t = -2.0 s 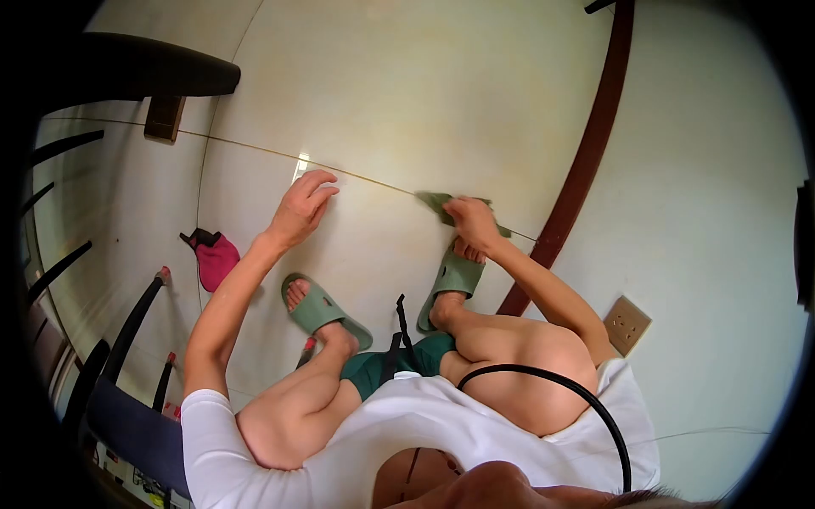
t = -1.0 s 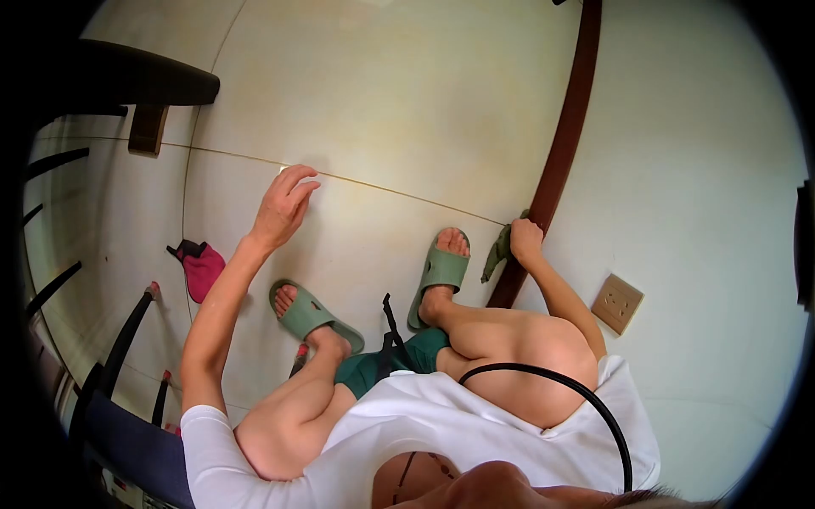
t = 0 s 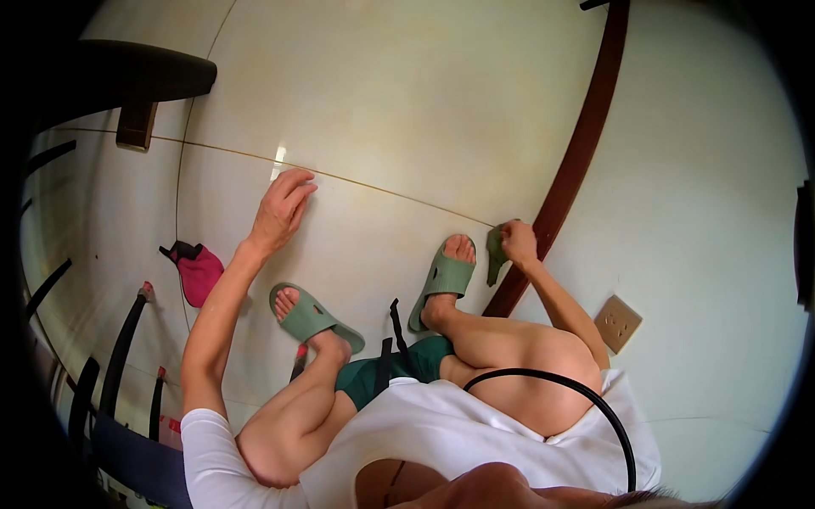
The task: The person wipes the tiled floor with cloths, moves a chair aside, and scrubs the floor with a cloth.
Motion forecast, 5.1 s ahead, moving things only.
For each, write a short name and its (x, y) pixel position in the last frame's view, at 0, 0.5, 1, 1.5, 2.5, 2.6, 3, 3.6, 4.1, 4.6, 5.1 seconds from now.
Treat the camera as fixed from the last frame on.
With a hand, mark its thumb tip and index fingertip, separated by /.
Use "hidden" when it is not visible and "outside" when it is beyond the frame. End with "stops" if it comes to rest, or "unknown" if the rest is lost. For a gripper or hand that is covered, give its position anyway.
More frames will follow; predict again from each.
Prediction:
green cloth: (497, 251) (498, 250) (499, 250) (506, 252) (504, 253) (507, 252) (504, 252) (510, 248) (515, 243) (447, 202) (550, 174)
left hand: (303, 195)/(311, 185) (305, 196)/(310, 187) (298, 198)/(306, 189) (290, 207)/(297, 196) (294, 201)/(300, 191) (294, 200)/(300, 190) (291, 200)/(296, 190) (278, 199)/(285, 189) (291, 203)/(298, 193) (292, 209)/(302, 199) (294, 209)/(304, 200)
right hand: (506, 233)/(505, 232) (509, 233)/(510, 232) (517, 231)/(518, 230) (517, 253)/(519, 257) (521, 237)/(522, 240) (529, 239)/(529, 243) (524, 237)/(521, 241) (516, 247)/(531, 240) (518, 243)/(529, 240) (460, 208)/(457, 187) (546, 190)/(555, 176)

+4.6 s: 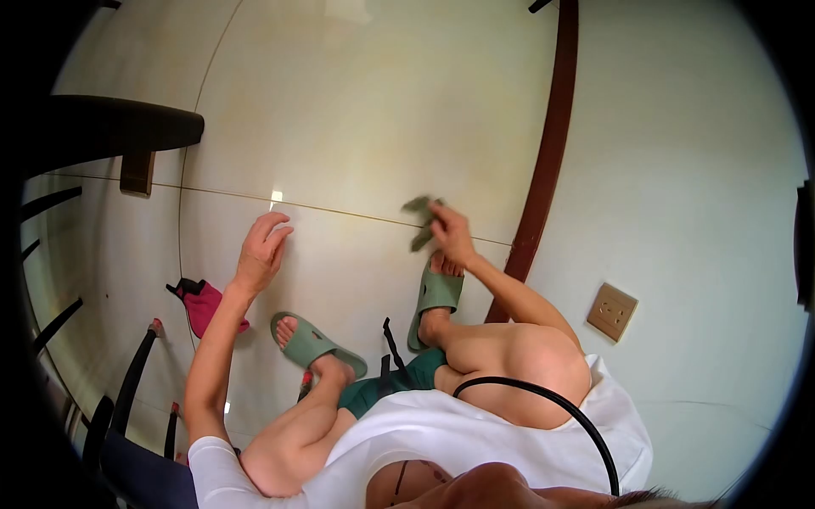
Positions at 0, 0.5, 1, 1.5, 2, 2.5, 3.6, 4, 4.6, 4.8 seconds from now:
green cloth: (424, 219) (525, 178) (438, 202) (427, 187) (462, 96) (349, 190) (246, 50) (225, 231) (254, 151) (176, 170)
left hand: (280, 239)/(287, 229) (281, 238)/(288, 229) (283, 237)/(290, 227) (253, 236)/(257, 225) (239, 218)/(243, 207) (256, 183)/(261, 172) (235, 212)/(230, 181) (183, 235)/(174, 221) (166, 269)/(156, 262) (166, 275)/(157, 268)
right hand: (437, 223)/(432, 204) (524, 195)/(531, 180) (432, 228)/(438, 195) (454, 199)/(438, 182) (452, 116)/(449, 89) (375, 178)/(356, 174) (261, 71)/(240, 55) (250, 245)/(229, 240) (282, 180)/(267, 145) (200, 188)/(183, 162)

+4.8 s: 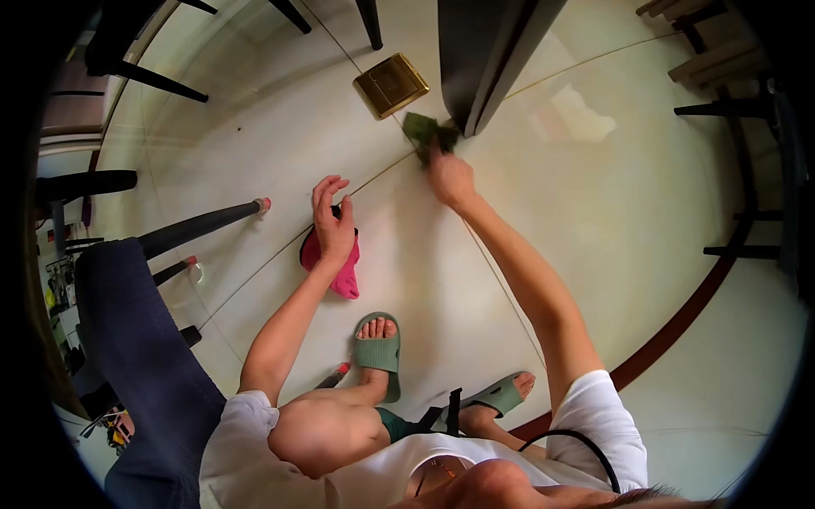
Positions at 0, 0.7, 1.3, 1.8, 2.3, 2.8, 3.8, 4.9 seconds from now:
green cloth: (429, 134) (409, 243) (404, 164) (404, 133) (413, 112) (403, 119) (384, 134) (372, 134)
left hand: (346, 198)/(345, 185) (354, 192)/(354, 178) (406, 168)/(398, 147) (408, 162)/(400, 134) (413, 146)/(410, 118) (403, 152)/(402, 130) (379, 168)/(376, 152) (366, 167)/(364, 147)
right hand: (434, 170)/(439, 134) (423, 246)/(404, 232) (431, 165)/(423, 157) (415, 141)/(418, 134) (420, 118)/(419, 118) (407, 113)/(408, 121) (403, 122)/(404, 129) (382, 145)/(382, 130)

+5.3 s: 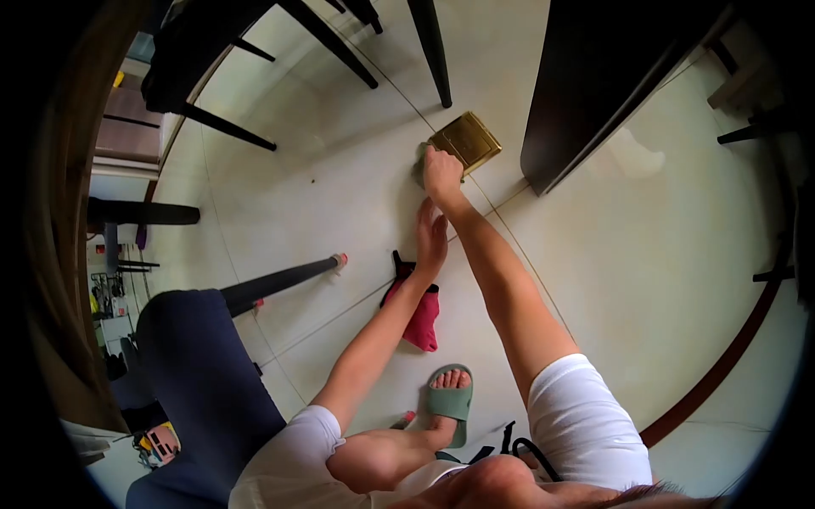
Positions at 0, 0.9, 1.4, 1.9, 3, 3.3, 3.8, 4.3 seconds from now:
green cloth: (422, 164) (417, 161) (462, 206) (444, 132) (449, 176) (480, 267) (421, 146) hidden
small metal blade: hidden hidden (504, 230) (547, 286) (529, 291) (546, 291) (545, 286) (552, 281)
left hand: (442, 216)/(438, 195) (428, 225)/(424, 210) (460, 218)/(458, 200) (438, 140)/(438, 128) (438, 185)/(446, 174) (468, 256)/(481, 253) (420, 145)/(423, 134) (474, 126)/(476, 121)
right hand: (430, 159)/(432, 158) (429, 157)/(430, 157) (510, 242)/(504, 230) (549, 297)/(545, 284) (535, 301)/(528, 290) (551, 301)/(546, 290) (551, 296)/(545, 284) (557, 290)/(551, 280)

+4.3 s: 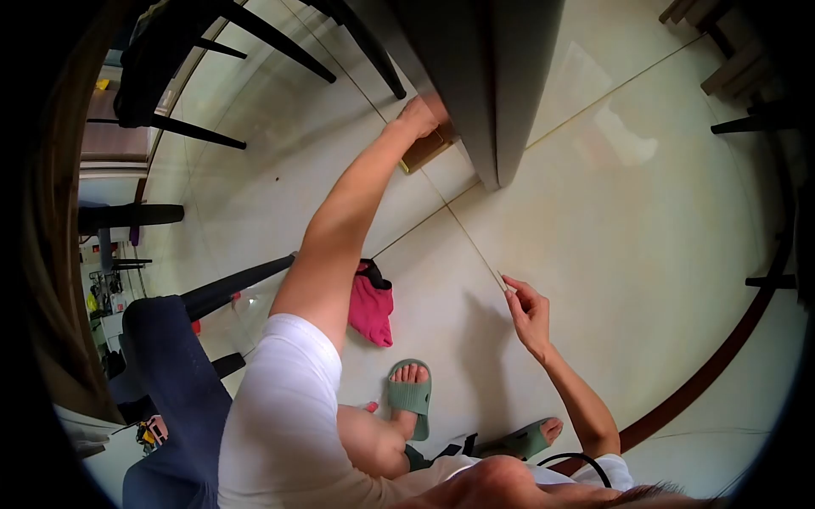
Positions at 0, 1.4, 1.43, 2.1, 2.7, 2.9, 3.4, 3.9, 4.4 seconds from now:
green cloth: hidden (431, 338) (421, 313) (434, 236) (472, 238) (509, 279) (454, 353) (469, 406) (333, 313)
small metal blade: (504, 281) (516, 328) (520, 327) (518, 313) (562, 306) (565, 305) (530, 325) (512, 326) (490, 326)
left hand: (433, 115)/(436, 109) (429, 319)/(439, 319) (414, 298)/(425, 296) (423, 250)/(437, 237) (452, 241)/(470, 229) (487, 290)/(504, 282) (437, 342)/(453, 345) (447, 409)/(459, 412) (366, 320)/(361, 275)
right hand: (509, 292)/(503, 280) (519, 338)/(513, 324) (523, 337)/(518, 323) (522, 323)/(517, 310) (563, 317)/(560, 303) (567, 317)/(564, 302) (535, 337)/(530, 325) (519, 338)/(513, 326) (502, 338)/(499, 334)

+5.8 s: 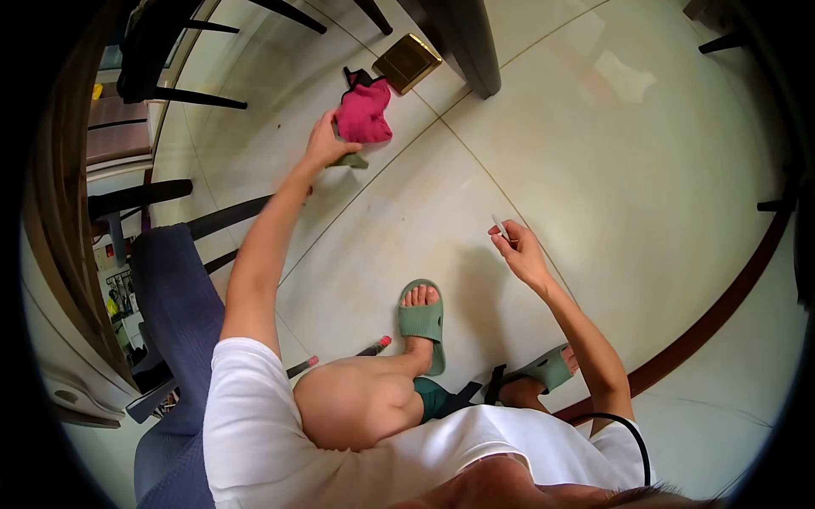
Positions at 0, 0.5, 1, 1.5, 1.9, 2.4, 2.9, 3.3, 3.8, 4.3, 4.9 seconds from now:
green cloth: (352, 160) (362, 228) (360, 230) (309, 282) (302, 275) (371, 145) (453, 323) (341, 148) (493, 234) (604, 162) (699, 234)
pink cloth with black trim: (364, 109) (363, 111) (363, 111) (363, 111) (363, 111) (374, 107) (482, 293) (341, 109) (524, 190) (628, 123) (720, 256)
small metal blade: (499, 227) (499, 220) (504, 226) (507, 226) (507, 224) (504, 225) (506, 214) (546, 199) hidden hidden hidden
left hand: (355, 139)/(340, 111) (367, 208)/(360, 205) (360, 205)/(352, 205) (321, 287)/(316, 275) (310, 276)/(300, 261) (378, 131)/(373, 100) (465, 311)/(484, 291) (341, 125)/(335, 111) (500, 221)/(511, 189) (606, 147)/(625, 113) (710, 254)/(732, 254)
right hand: (496, 238)/(494, 238) (496, 230)/(495, 231) (501, 234)/(498, 235) (503, 235)/(502, 237) (503, 233)/(501, 235) (501, 233)/(499, 234) (502, 222)/(500, 222) (540, 204)/(538, 201) (513, 216)/(502, 170) (627, 138)/(624, 110) (718, 274)/(731, 257)

